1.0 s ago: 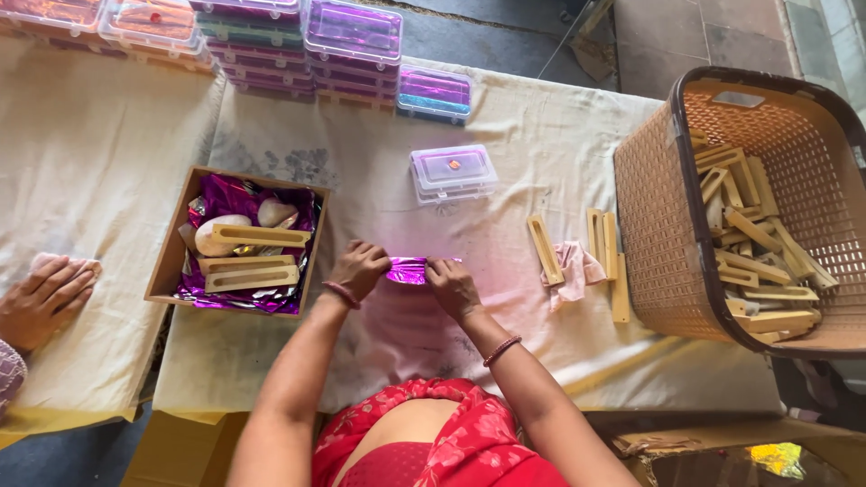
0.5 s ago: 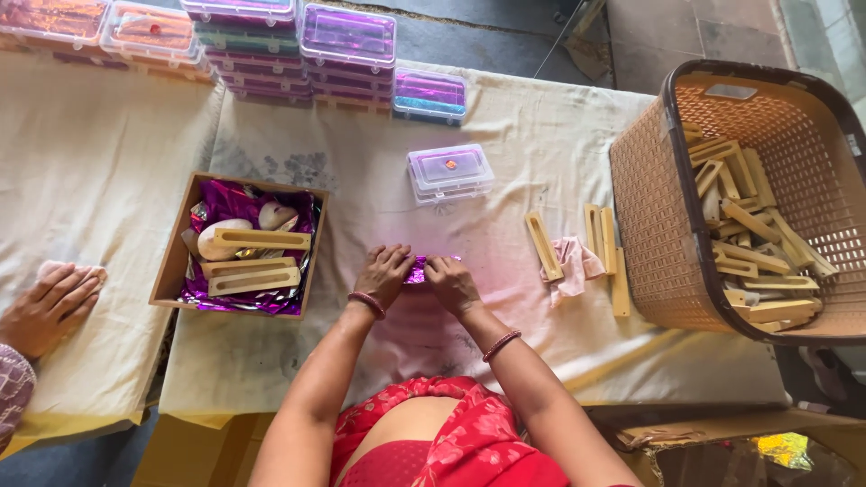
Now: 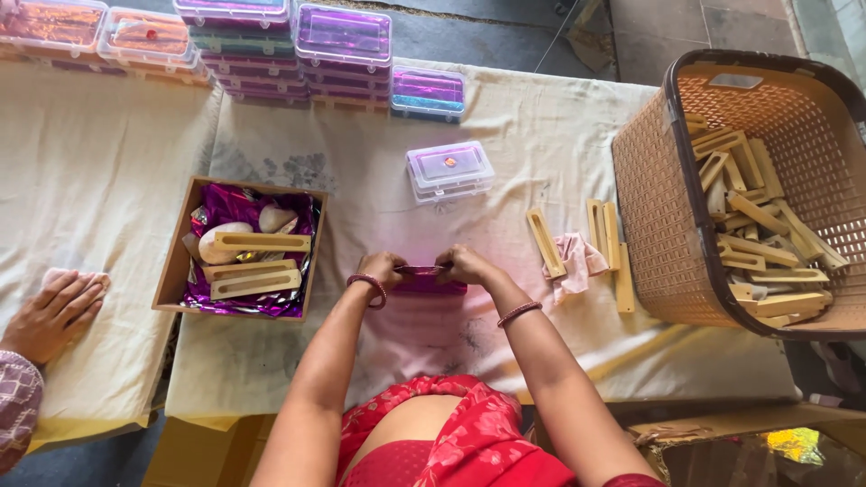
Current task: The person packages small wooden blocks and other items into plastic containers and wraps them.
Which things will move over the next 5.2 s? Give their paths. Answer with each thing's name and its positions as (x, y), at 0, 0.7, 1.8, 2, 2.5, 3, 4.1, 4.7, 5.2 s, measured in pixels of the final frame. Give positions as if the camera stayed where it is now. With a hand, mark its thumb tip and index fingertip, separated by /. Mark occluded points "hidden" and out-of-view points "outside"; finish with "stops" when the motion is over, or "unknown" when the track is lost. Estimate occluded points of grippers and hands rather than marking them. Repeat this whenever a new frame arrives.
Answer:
shiny purple foil packet: (425, 277) (420, 283) (423, 273) (426, 276) (427, 279) (430, 271) (431, 275) (423, 275) (485, 236)
left hand: (407, 276)/(408, 264) (401, 283)/(411, 276) (414, 281)/(408, 266) (414, 280)/(409, 269) (418, 277)/(411, 273) (420, 282)/(412, 265) (406, 280)/(415, 266) (402, 295)/(410, 276) (439, 219)/(434, 202)
right hand: (441, 281)/(437, 270) (440, 293)/(438, 279) (441, 273)/(437, 269) (442, 274)/(437, 271) (439, 278)/(440, 275) (450, 278)/(442, 263) (447, 281)/(453, 273) (437, 281)/(429, 263) (497, 245)/(489, 232)

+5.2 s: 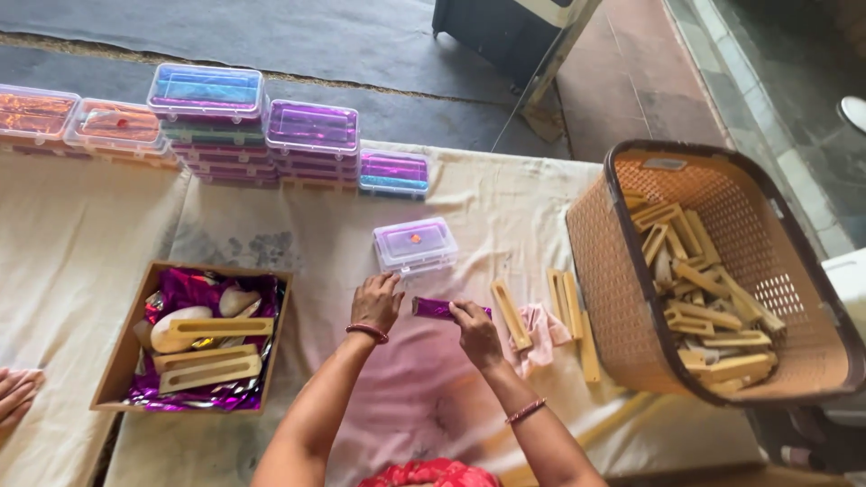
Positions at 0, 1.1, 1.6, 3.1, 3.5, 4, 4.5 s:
shiny purple foil packet: (448, 310) (413, 257) stops
left hand: (401, 294)/(397, 276) (400, 266)/(402, 251) (397, 260)/(401, 254) (394, 259)/(394, 255) (393, 263)/(393, 262) (393, 263)/(396, 257) (392, 262)/(398, 251)
right hand: (460, 318)/(451, 306) (427, 256)/(410, 248) (426, 254)/(412, 239) (425, 257)/(408, 238) (429, 263)/(410, 242) (433, 252)/(413, 240) (430, 250)/(412, 238)

